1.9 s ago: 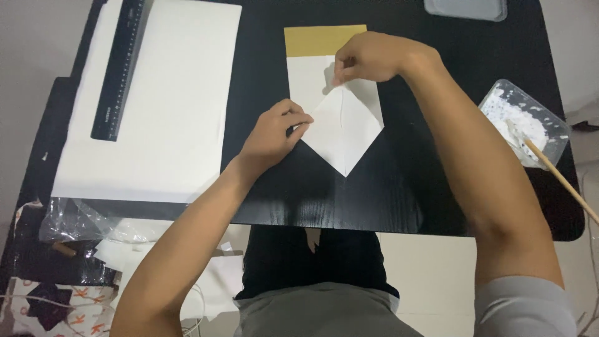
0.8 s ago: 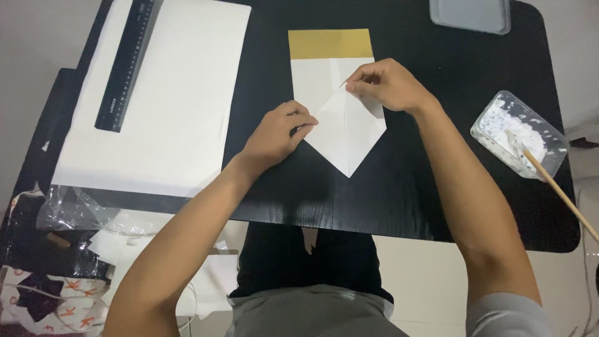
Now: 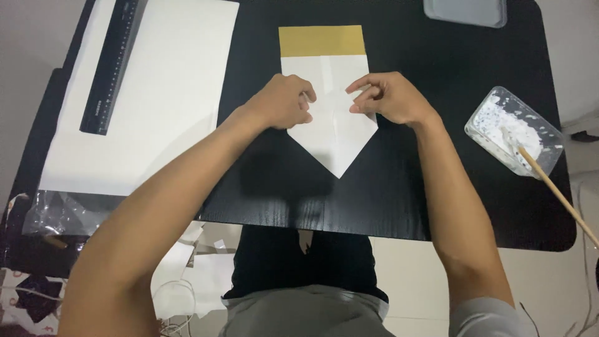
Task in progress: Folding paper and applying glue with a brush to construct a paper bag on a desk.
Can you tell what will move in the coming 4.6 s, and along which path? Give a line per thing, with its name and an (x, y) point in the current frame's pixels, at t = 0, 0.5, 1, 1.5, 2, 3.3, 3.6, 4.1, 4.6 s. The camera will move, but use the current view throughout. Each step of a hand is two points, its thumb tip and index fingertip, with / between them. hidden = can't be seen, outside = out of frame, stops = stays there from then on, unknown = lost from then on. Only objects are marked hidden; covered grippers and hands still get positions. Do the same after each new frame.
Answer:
left hand: (308, 118)/(313, 100) (362, 107)/(350, 97) (346, 104)/(348, 87) (351, 95)/(346, 74) (307, 105)/(310, 100) (325, 114)/(329, 84) (329, 109)/(339, 80) (339, 98)/(347, 88) (346, 92)/(358, 93)
right hand: (350, 111)/(348, 92) (356, 118)/(361, 116) (354, 118)/(364, 120) (357, 125)/(362, 123) (353, 107)/(349, 99) (350, 105)/(351, 89) (354, 109)/(352, 90) stops

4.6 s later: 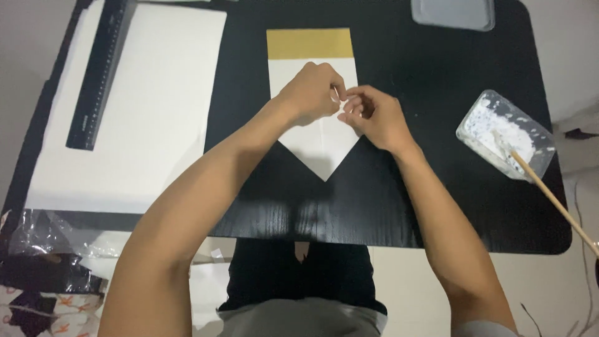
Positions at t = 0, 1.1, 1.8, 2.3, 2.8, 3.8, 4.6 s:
wooden-handled glue brush: (550, 197) (550, 197) (550, 197) (550, 197) outside outside (593, 104)
left hand: (334, 101)/(347, 102) (298, 113)/(302, 108) (291, 133)/(301, 136) (289, 121)/(295, 116) (292, 121)/(299, 111) (296, 125)/(301, 110) (296, 125)/(301, 109)
right hand: (346, 118)/(344, 96) (338, 113)/(334, 107) (332, 135)/(324, 138) (508, 203)/(504, 193) outside (563, 105)/(552, 110) (538, 105)/(539, 105)

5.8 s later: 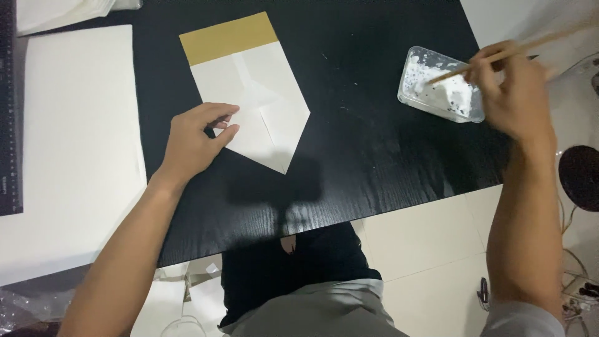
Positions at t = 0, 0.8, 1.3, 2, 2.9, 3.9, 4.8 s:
white paper bag with mustard band: (249, 88) (249, 89) (244, 92) (240, 99) (235, 98) (238, 100) (242, 98)
wooden-handled glue brush: (510, 51) (524, 51) (453, 74) (255, 170) (199, 183) (177, 198) (237, 171)
right hand: (478, 59)/(470, 76) (496, 57)/(490, 70) (492, 59)/(505, 75) (331, 135)/(333, 123) (315, 140)/(315, 133) (304, 151)/(300, 147) (356, 137)/(363, 128)

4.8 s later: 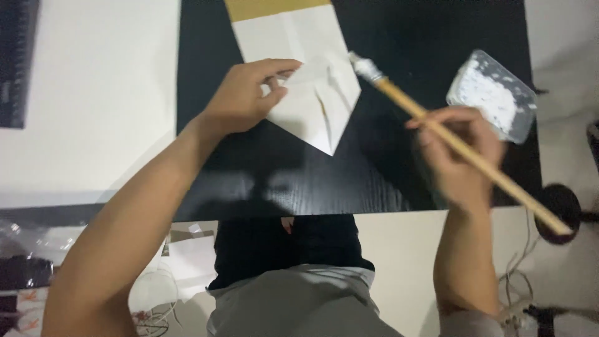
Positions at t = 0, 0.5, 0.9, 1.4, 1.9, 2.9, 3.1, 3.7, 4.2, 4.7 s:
wooden-handled glue brush: (454, 142) outside (595, 97) (575, 81) (586, 80) (577, 75) (576, 74) (572, 70) (574, 61) (561, 66)
right hand: (422, 129)/(433, 122) outside outside (559, 85)/(565, 82) (580, 77)/(581, 76) (554, 73)/(552, 75) (557, 70)/(556, 69) (543, 66)/(535, 69) (536, 60)/(530, 60) (591, 67)/(580, 67)

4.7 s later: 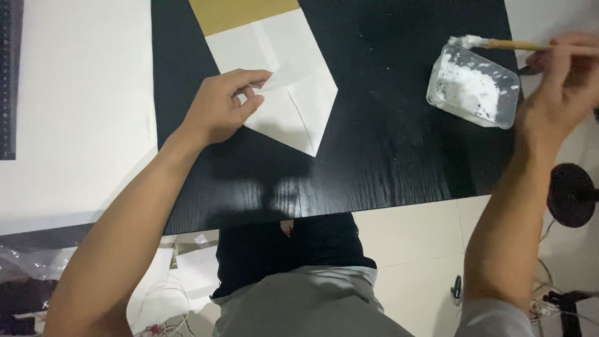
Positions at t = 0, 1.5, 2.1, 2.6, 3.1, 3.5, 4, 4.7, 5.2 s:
wooden-handled glue brush: (535, 47) (373, 152) (366, 149) (364, 151) (364, 149) (364, 149) (372, 145) (358, 157) (359, 152)
right hand: (565, 45)/(554, 47) (341, 135)/(348, 131) (337, 129)/(346, 129) (333, 131)/(345, 132) (333, 125)/(338, 120) (334, 131)/(336, 125) (338, 120)/(343, 114) (326, 135)/(330, 132) (326, 132)/(331, 124)

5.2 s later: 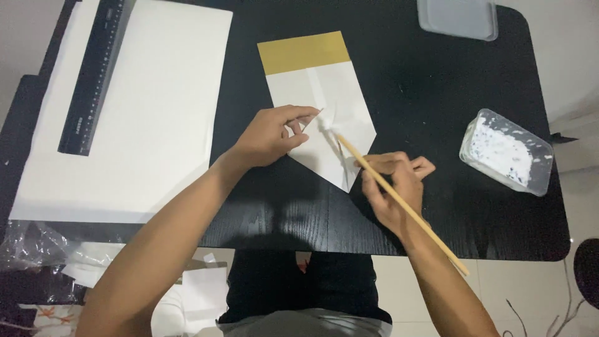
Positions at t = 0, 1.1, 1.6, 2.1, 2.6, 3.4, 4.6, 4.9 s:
white paper bag with mustard band: (319, 105) (320, 106) (320, 106) (321, 107) (320, 113) (324, 97) (327, 92) (322, 94)
wooden-handled glue brush: (393, 195) (390, 197) (388, 197) (441, 191) (559, 197) outside outside outside
left hand: (308, 130)/(316, 110) (305, 131)/(314, 107) (305, 134)/(316, 111) (303, 134)/(309, 115) (293, 136)/(309, 113) (297, 129)/(305, 104) (301, 123)/(311, 98) (293, 124)/(305, 100)
right hand: (364, 172)/(368, 165) (360, 172)/(360, 164) (357, 172)/(354, 163) (413, 164)/(416, 165) (544, 184)/(557, 192) outside outside outside

